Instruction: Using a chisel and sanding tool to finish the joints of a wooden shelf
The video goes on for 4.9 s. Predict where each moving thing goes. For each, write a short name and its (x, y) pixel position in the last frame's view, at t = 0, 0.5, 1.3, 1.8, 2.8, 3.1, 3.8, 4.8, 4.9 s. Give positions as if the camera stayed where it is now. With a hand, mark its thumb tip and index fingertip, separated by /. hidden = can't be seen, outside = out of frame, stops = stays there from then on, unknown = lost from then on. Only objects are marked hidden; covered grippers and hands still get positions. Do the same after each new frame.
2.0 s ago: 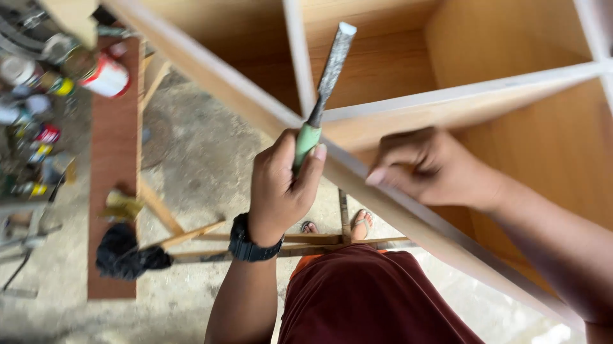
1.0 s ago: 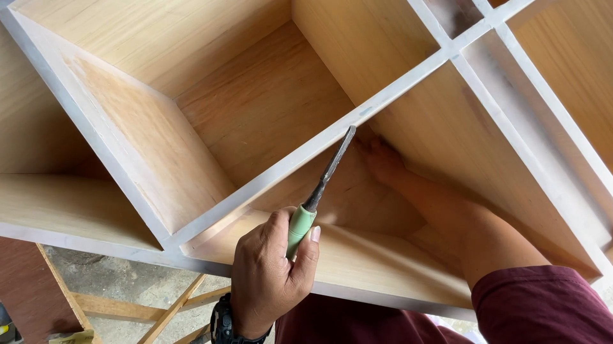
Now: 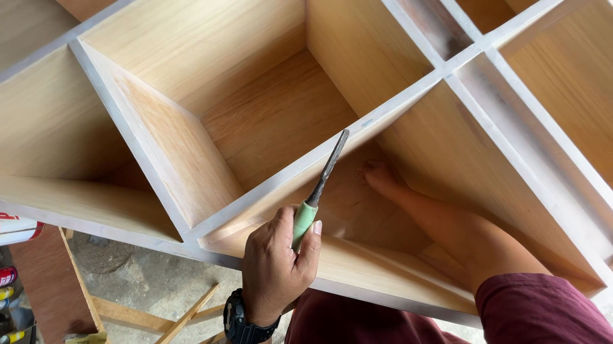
chisel with light green handle: (317, 190) (289, 200) (282, 216) (304, 196) (264, 219) (139, 310) (200, 278) (288, 210) (287, 210)
left hand: (316, 225)/(306, 213) (290, 238)/(289, 234) (288, 254)/(281, 246) (308, 231)/(294, 229) (272, 259)/(272, 251) outside/(172, 334) (220, 317)/(217, 308) (297, 240)/(281, 226) (297, 240)/(282, 226)
right hand: (366, 168)/(364, 178) (345, 207)/(343, 204) (344, 189)/(345, 187) (361, 198)/(357, 175) (344, 202)/(344, 211) (276, 300)/(269, 312) (272, 314)/(270, 314) (362, 151)/(361, 149) (363, 157)/(361, 152)

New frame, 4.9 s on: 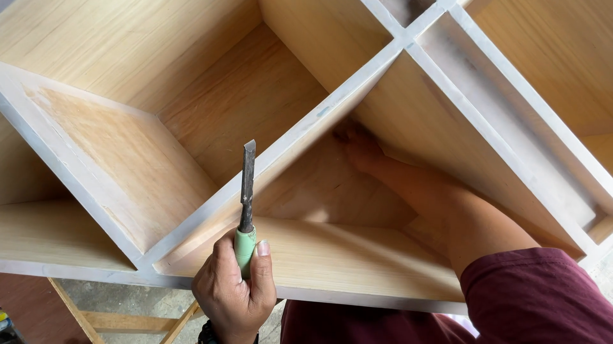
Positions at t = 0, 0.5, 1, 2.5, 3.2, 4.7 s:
chisel with light green handle: (246, 212) (250, 208) (253, 204) (257, 205) (260, 203) outside
left hand: (260, 244)/(243, 231) (261, 240)/(247, 231) (266, 236)/(249, 233) (265, 238)/(254, 237) (268, 235)/(252, 237) outside
right hand: (334, 135)/(333, 129) (337, 158)/(345, 162) (359, 154)/(344, 151) (349, 154)/(349, 152) (342, 149)/(341, 157) outside

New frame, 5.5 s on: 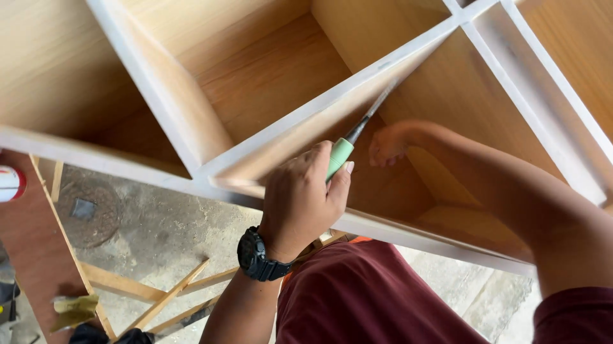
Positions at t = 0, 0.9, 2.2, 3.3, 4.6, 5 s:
chisel with light green handle: (357, 131) (395, 139) (383, 119) (378, 114) (383, 119) (383, 120)
left hand: (343, 166)/(332, 148) (355, 185)/(338, 164) (349, 171)/(338, 162) (350, 171)/(338, 165) stops
right hand: (377, 167)/(376, 165) (404, 149)/(407, 148) (392, 131)/(390, 127) (389, 132)/(386, 126) (392, 135)/(387, 133) (393, 132)/(389, 134)

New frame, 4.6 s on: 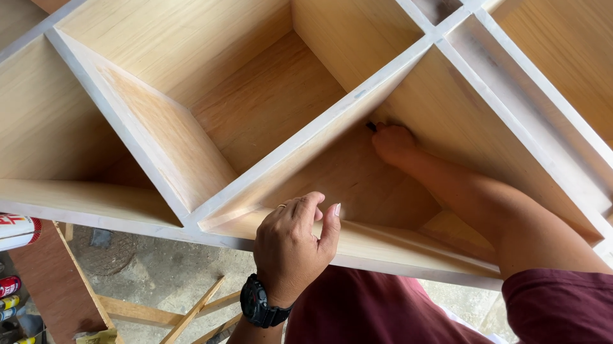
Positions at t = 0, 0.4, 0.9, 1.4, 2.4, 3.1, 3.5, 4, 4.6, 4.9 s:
chisel with light green handle: (376, 130) (376, 130) (371, 124) (370, 127) (368, 133) (369, 151) (373, 149) (370, 158) (355, 154) (353, 159)
right hand: (387, 145)/(382, 143) (388, 142)/(384, 144) (376, 125)/(385, 135) (360, 137)/(368, 146) (357, 135)/(365, 135) (366, 158)/(359, 144) (369, 157)/(364, 141) (366, 164)/(360, 150) (360, 157)/(354, 154) (357, 160)/(348, 159)

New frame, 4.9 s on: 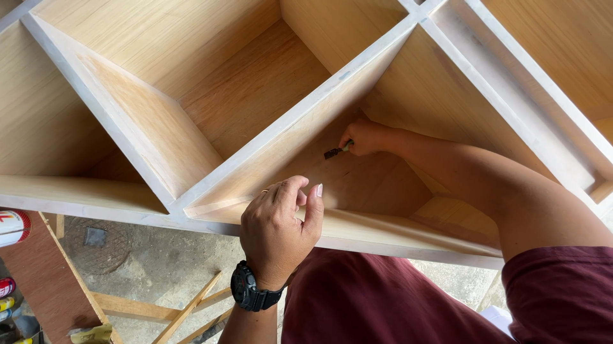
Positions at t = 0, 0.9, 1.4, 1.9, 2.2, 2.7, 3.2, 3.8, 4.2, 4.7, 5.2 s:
chisel with light green handle: (344, 147) (364, 122) (363, 139) (365, 143) (364, 132) (360, 136) (360, 134) (316, 193) (308, 180) (307, 184) (303, 188)
left hand: (317, 188)/(306, 183) (318, 191)/(307, 186) (319, 191)/(308, 186) (319, 192)/(307, 187) (318, 192)/(307, 187) (319, 190)/(308, 186) (321, 191)/(309, 180) (315, 193)/(306, 186) (310, 189)/(300, 180) (304, 183)/(302, 173) (298, 182)/(300, 173)
right hand: (348, 147)/(339, 147) (366, 124)/(362, 120) (366, 144)/(367, 145) (368, 150)/(372, 153) (366, 140)/(373, 145) (362, 145)/(369, 150) (360, 129)/(366, 130) (315, 245)/(284, 190) (354, 151)/(369, 156) (365, 148)/(358, 150) (365, 154)/(371, 135)

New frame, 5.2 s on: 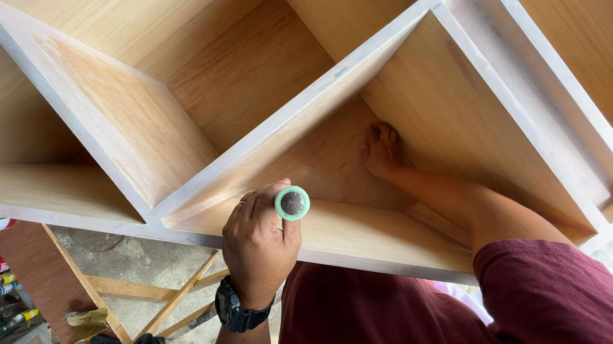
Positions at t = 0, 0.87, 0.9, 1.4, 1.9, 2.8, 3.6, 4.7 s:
chisel with light green handle: (291, 204) (290, 195) (290, 195) (283, 205) outside (199, 297) (259, 227) (183, 292)
left hand: (285, 197)/(288, 187) (284, 197)/(281, 188) (286, 196)/(282, 188) (280, 203)/(282, 190) outside (224, 284)/(220, 275) (273, 200)/(269, 197) (214, 265)/(212, 264)
right hand: (364, 147)/(371, 126) (340, 152)/(353, 134) (340, 151)/(353, 135) (344, 111)/(341, 131) (235, 268)/(252, 283) (327, 183)/(345, 195) (353, 113)/(361, 134) (309, 165)/(318, 172)

